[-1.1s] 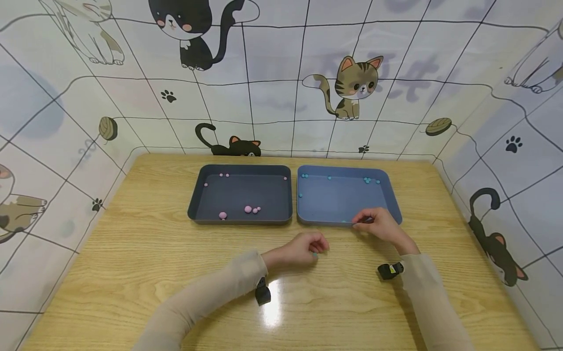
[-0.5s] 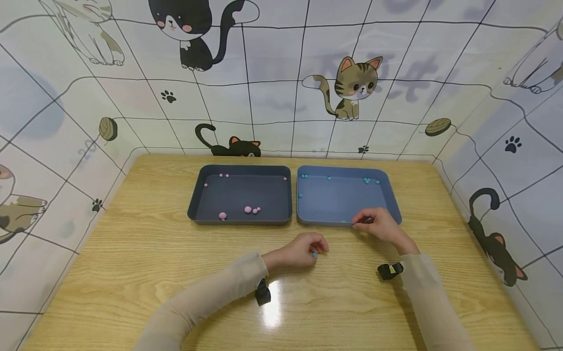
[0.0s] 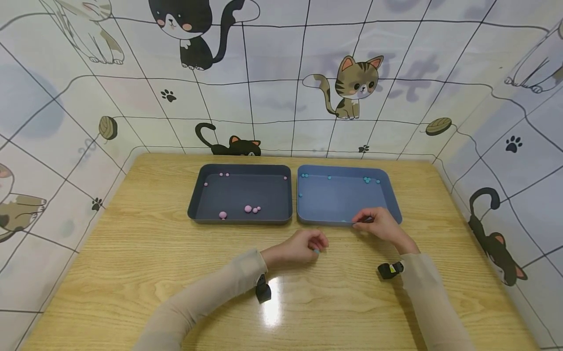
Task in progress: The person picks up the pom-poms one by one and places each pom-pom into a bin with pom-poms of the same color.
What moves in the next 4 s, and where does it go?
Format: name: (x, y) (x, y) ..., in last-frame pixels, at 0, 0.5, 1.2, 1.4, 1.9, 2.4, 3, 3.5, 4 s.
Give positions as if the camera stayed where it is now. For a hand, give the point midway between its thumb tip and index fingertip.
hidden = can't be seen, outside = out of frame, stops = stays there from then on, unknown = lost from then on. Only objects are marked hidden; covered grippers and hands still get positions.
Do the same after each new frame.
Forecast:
small teal pom-pom: (317, 253) (321, 244) (327, 216) (329, 210) (333, 199) (333, 192) (331, 207) (329, 219) (329, 219)
left hand: (325, 251) (330, 240) (335, 213) (336, 207) (339, 196) (339, 187) (339, 184) (338, 183) (331, 184)

